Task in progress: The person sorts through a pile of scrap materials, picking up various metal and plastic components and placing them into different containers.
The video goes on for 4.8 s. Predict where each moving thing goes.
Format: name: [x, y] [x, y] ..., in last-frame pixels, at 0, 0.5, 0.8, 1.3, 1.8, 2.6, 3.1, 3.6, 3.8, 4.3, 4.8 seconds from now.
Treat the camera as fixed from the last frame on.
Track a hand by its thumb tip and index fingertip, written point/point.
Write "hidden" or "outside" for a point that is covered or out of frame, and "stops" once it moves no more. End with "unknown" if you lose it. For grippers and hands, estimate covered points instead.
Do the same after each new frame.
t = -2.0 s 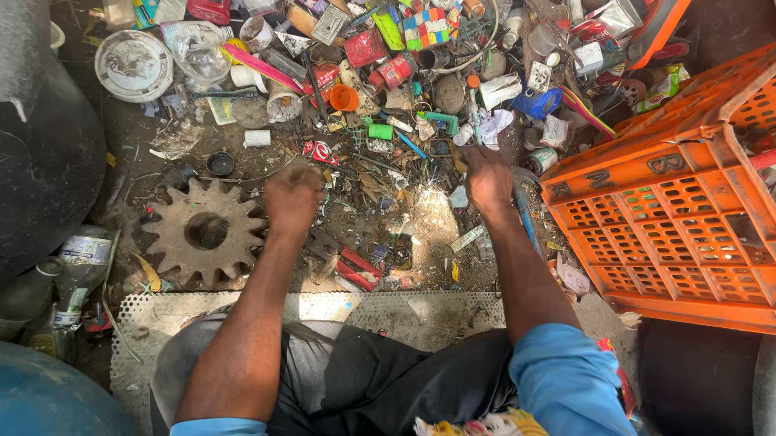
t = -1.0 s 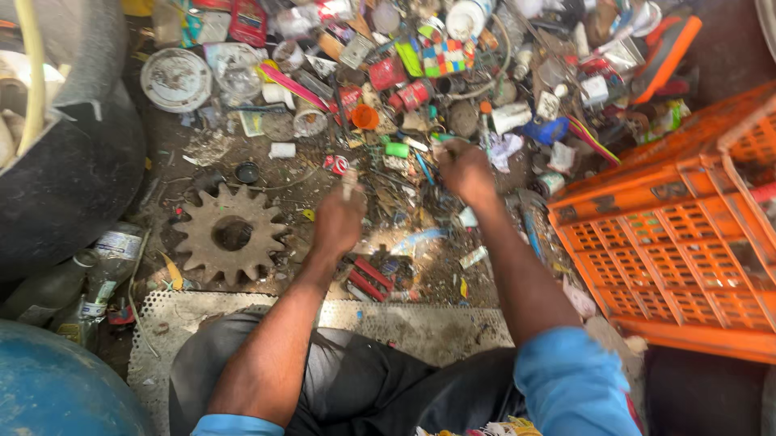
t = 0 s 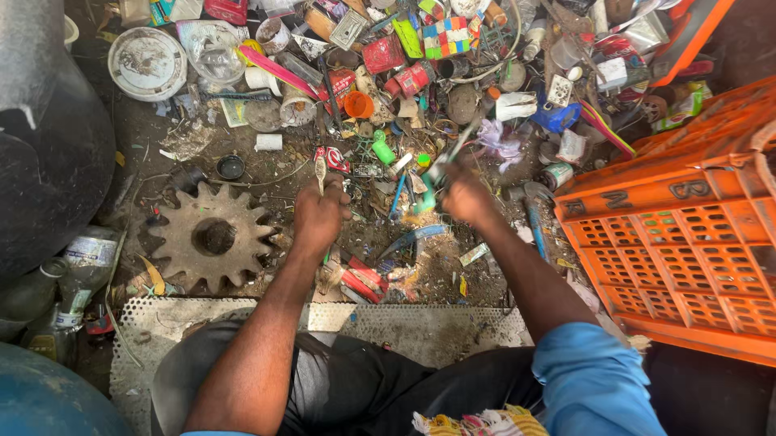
green and white toothbrush: [321, 177] [318, 176] [317, 172] [316, 171] [379, 233] [315, 59] hidden hidden hidden hidden hidden
teal plastic piece: [428, 197] [426, 205] [426, 205] [426, 205] [426, 205] [426, 205] [426, 205] [426, 205] [426, 205] [428, 209] [371, 205]
long blue plastic strip: [413, 237] [413, 237] [413, 237] [413, 237] [413, 237] [413, 237] [413, 237] [413, 237] [408, 214] [345, 191] [348, 209]
left hand: [336, 185]/[339, 182] [330, 182]/[336, 179] [331, 180]/[336, 174] [331, 185]/[335, 181] [381, 213]/[392, 209] [310, 174]/[308, 167] [352, 192]/[354, 189] [365, 200]/[361, 196] [373, 228]/[369, 232] [365, 208]/[366, 202] [352, 187]/[358, 192]
right hand: [436, 186]/[430, 168] [429, 153]/[435, 140] [478, 165]/[475, 164] [547, 197]/[550, 184] [396, 251]/[399, 251] [438, 141]/[423, 118] [461, 227]/[468, 229] [457, 228]/[460, 216] [437, 227]/[439, 225] [436, 205]/[429, 204] [407, 215]/[393, 192]

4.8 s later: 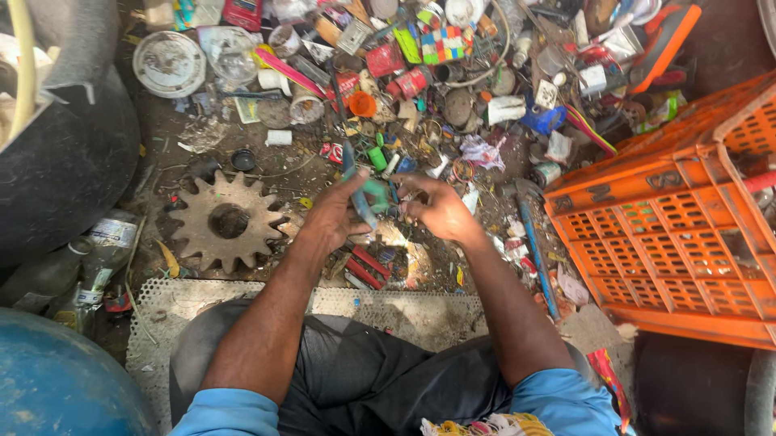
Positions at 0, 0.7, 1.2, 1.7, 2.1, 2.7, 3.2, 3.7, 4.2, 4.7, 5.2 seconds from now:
teal plastic piece: [376, 194] [325, 165] [317, 161] [203, 118] [198, 119] [239, 137] [241, 136] [284, 139] [301, 215] [323, 198] [339, 201]
long blue plastic strip: [356, 191] [298, 146] [305, 151] [183, 96] [182, 96] [227, 133] [216, 125] [270, 133] [309, 210] [338, 189] [348, 191]
bright green plastic cylinder: [377, 157] [381, 153] [336, 178] [243, 127] [242, 126] [273, 146] [273, 147] [309, 154] [342, 228] [354, 215] [365, 219]
thin white tube: [392, 165] [367, 178] [346, 190] [273, 134] [284, 136] [295, 163] [296, 163] [321, 173] [352, 238] [356, 224] [365, 230]
small white plastic jar: [279, 138] [279, 138] [279, 138] [308, 149] [334, 158] [369, 144] hidden hidden hidden hidden hidden
curved white plastic piece: [438, 166] [438, 166] [438, 166] [438, 166] [438, 166] [438, 166] [433, 162] [465, 212] [464, 206] [534, 201] hidden
left hand: [359, 175]/[364, 182] [334, 170]/[322, 153] [347, 167]/[337, 156] [229, 117]/[225, 100] [213, 116]/[235, 109] [266, 124]/[261, 126] [266, 125]/[263, 128] [309, 136]/[295, 136] [337, 210]/[325, 205] [357, 199]/[335, 187] [369, 204]/[350, 192]
right hand: [410, 204]/[398, 183] [376, 158]/[390, 154] [343, 214]/[344, 159] [308, 156]/[294, 125] [339, 175]/[350, 145] [387, 176]/[392, 151] [433, 177]/[442, 153] [462, 218]/[472, 189] [455, 203]/[459, 192] [532, 195]/[532, 185] [525, 219]/[527, 211]

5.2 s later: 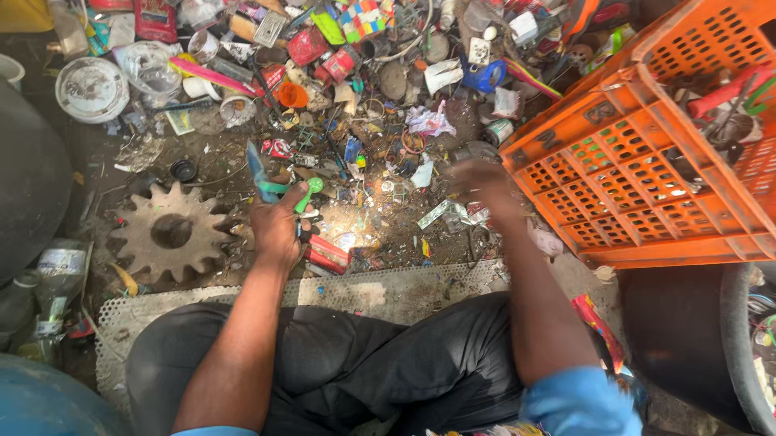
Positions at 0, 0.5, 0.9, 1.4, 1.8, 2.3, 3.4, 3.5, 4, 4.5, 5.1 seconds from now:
left hand: [303, 186]/[285, 178] [296, 182]/[280, 177] [299, 182]/[283, 176] [300, 180]/[283, 176] [297, 181]/[280, 174] [294, 180]/[281, 176] [174, 183]/[169, 170] [202, 180]/[198, 169] [263, 173]/[264, 174] [287, 177]/[306, 192] [296, 179]/[299, 189]
right hand: [471, 180]/[472, 171] [410, 162]/[407, 159] [381, 191]/[377, 180] [410, 201]/[393, 183] [390, 209]/[394, 208] [395, 203]/[392, 200] [393, 193]/[390, 190] [385, 189]/[381, 186] [330, 184]/[318, 197] [392, 180]/[383, 171] [412, 154]/[415, 157]

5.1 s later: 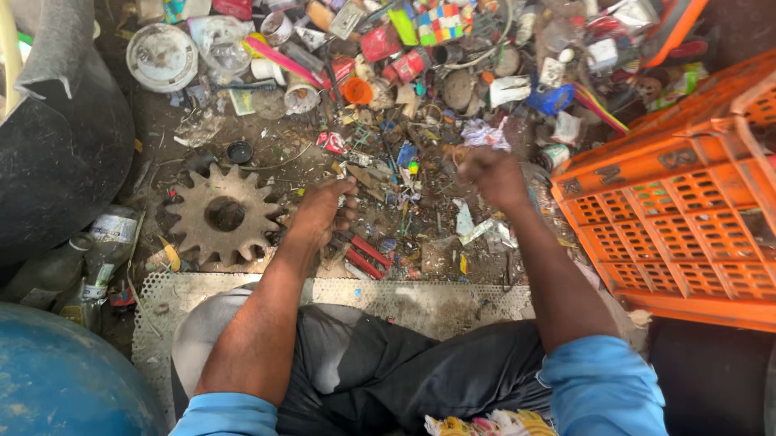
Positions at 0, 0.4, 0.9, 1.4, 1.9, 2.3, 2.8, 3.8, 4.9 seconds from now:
white electrical connector block: hidden hidden hidden hidden [367, 205] [370, 207] [378, 197] [492, 167] hidden
left hand: [352, 182]/[354, 192] [344, 186]/[345, 191] [342, 184]/[339, 189] [330, 173]/[331, 178] [355, 190]/[353, 202] [360, 195]/[359, 203] [374, 213]/[367, 197] [353, 187]/[345, 187] [347, 176]/[345, 188]
right hand: [469, 169]/[470, 172] [495, 224]/[489, 221] [425, 215]/[434, 203] [371, 170]/[372, 158] [404, 209]/[397, 205] [370, 219]/[373, 198] [385, 207]/[387, 184] [504, 173]/[500, 160] [554, 177]/[525, 180]

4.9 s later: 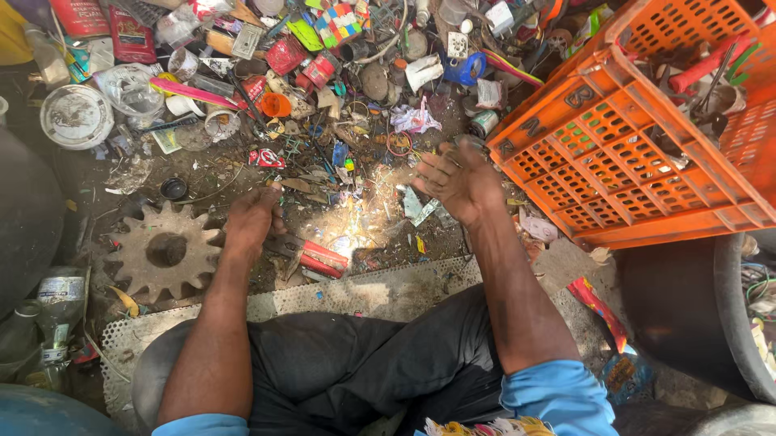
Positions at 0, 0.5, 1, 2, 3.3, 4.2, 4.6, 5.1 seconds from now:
bunch of small wire and metal scraps: hidden hidden [281, 211] [289, 219] [266, 215] [276, 218] [272, 221] [291, 229]
left hand: [278, 187]/[282, 199] [278, 188]/[282, 198] [266, 182]/[292, 196] [266, 185]/[299, 199] [258, 187]/[271, 188] [270, 191]/[280, 193] [267, 195]/[275, 194] [293, 195]/[307, 210]
right hand: [465, 140]/[442, 149] [641, 163]/[603, 138] [392, 204]/[400, 211] [407, 176]/[398, 166] [575, 148]/[563, 136] [378, 215]/[379, 201] [420, 203]/[421, 203] [382, 221]/[385, 217]

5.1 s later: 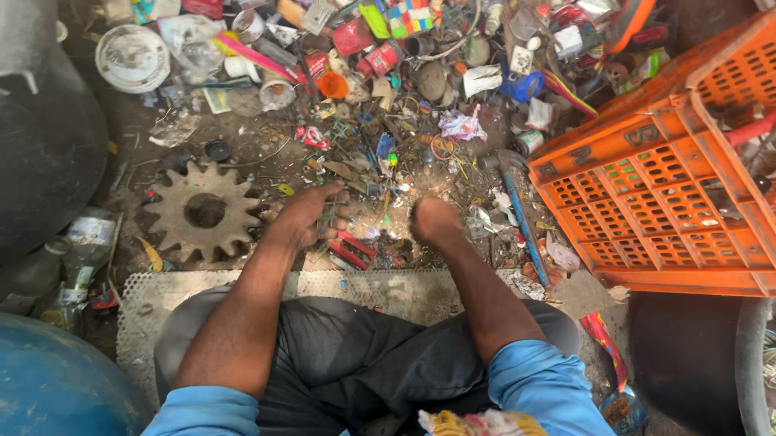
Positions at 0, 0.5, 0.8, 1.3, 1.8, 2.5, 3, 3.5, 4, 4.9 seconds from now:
bunch of small wire and metal scraps: [329, 214] [324, 210] [320, 201] [323, 203] [326, 207] [323, 205] [323, 205] [320, 204] [316, 202] [318, 194]
left hand: [338, 181]/[347, 198] [332, 179]/[339, 191] [324, 178]/[329, 181] [328, 179]/[330, 181] [328, 174]/[339, 189] [329, 180]/[335, 181] [331, 178]/[334, 182] [326, 178]/[331, 183] [317, 171]/[326, 175] [332, 182]/[329, 180]
right hand: [414, 223]/[417, 220] [390, 212]/[384, 187] [433, 213]/[431, 192] [451, 204]/[471, 200] [409, 188]/[406, 181] [456, 180]/[453, 176] [446, 169]/[449, 170] [433, 176]/[431, 178] [462, 182]/[463, 183] [441, 178]/[437, 176]

